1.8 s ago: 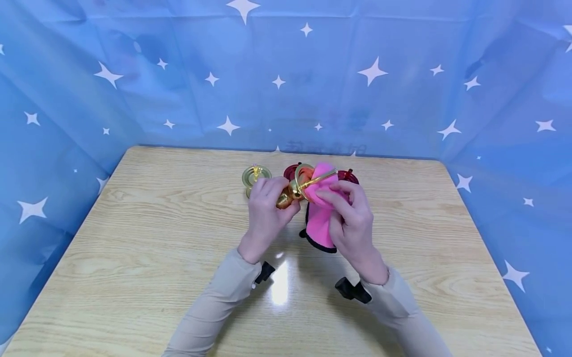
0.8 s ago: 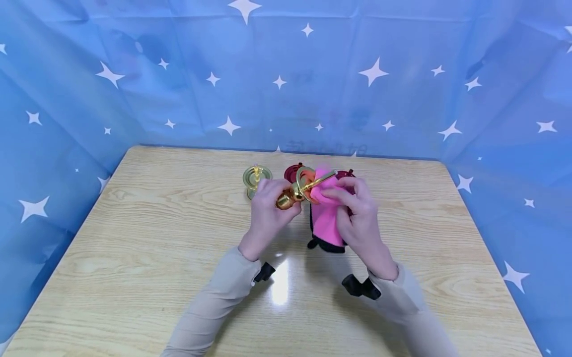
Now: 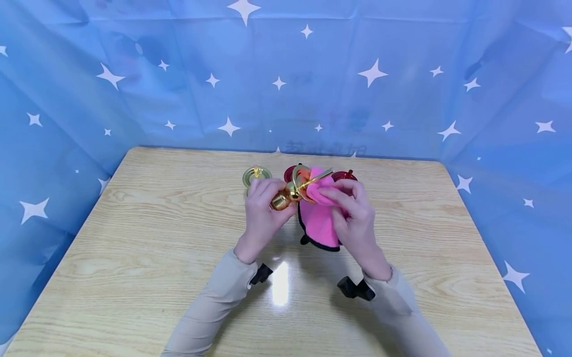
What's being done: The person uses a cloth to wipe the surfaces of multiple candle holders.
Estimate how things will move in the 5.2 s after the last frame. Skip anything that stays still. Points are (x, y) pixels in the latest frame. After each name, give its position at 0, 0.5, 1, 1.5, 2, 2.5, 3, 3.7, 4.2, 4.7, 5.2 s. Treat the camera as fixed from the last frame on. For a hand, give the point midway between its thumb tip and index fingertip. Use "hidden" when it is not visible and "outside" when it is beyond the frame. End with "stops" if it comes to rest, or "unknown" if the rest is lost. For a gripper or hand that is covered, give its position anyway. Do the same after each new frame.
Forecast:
gold candle holder: (296, 190) (298, 193) (294, 185) (298, 185) (308, 186) (312, 186) (316, 182) (308, 175) (308, 177) (314, 179) (306, 171)
pink cloth with black trim: (321, 212) (329, 201) (308, 222) (310, 228) (315, 228) (317, 230) (315, 226) (314, 231) (321, 217) (314, 225) (319, 230)
left hand: (298, 195) (304, 197) (302, 191) (304, 193) (311, 201) (309, 200) (309, 196) (302, 192) (298, 194) (304, 196) (299, 190)
right hand: (336, 194) (340, 183) (330, 189) (322, 195) (331, 192) (334, 193) (338, 191) (328, 200) (326, 205) (327, 192) (328, 202)

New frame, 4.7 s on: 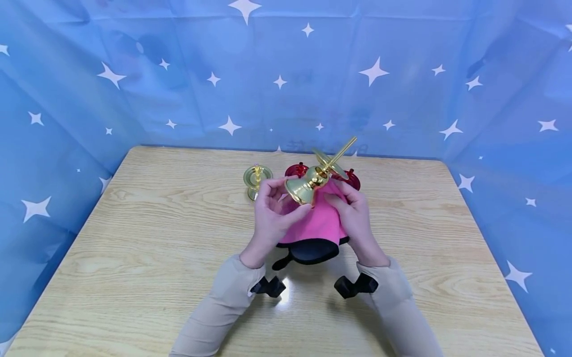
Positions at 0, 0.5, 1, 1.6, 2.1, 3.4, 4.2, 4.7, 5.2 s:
gold candle holder: (315, 178) (307, 170) (315, 176) (316, 178) (306, 174) (294, 166) (297, 177) (294, 180) (290, 184)
left hand: (304, 195) (300, 189) (305, 195) (308, 198) (299, 192) (288, 184) (297, 194) stops
right hand: (328, 191) (329, 201) (319, 199) (322, 193) (322, 200) (321, 195) (325, 197) (325, 199) (322, 200)

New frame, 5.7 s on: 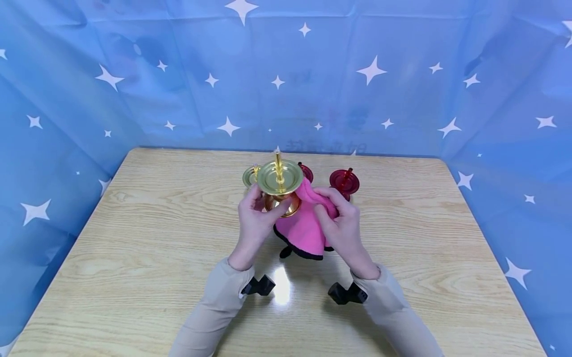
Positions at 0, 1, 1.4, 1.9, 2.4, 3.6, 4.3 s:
gold candle holder: (282, 188) (230, 187) (216, 185) (210, 186) (208, 187) (212, 192) hidden
pink cloth with black trim: (305, 223) (362, 235) (378, 237) (384, 236) (386, 237) (386, 236) hidden
left hand: (290, 190) (242, 189) (227, 188) (222, 191) (219, 192) (220, 197) unknown
right hand: (322, 197) (395, 215) (412, 219) (422, 225) (420, 231) (423, 233) unknown

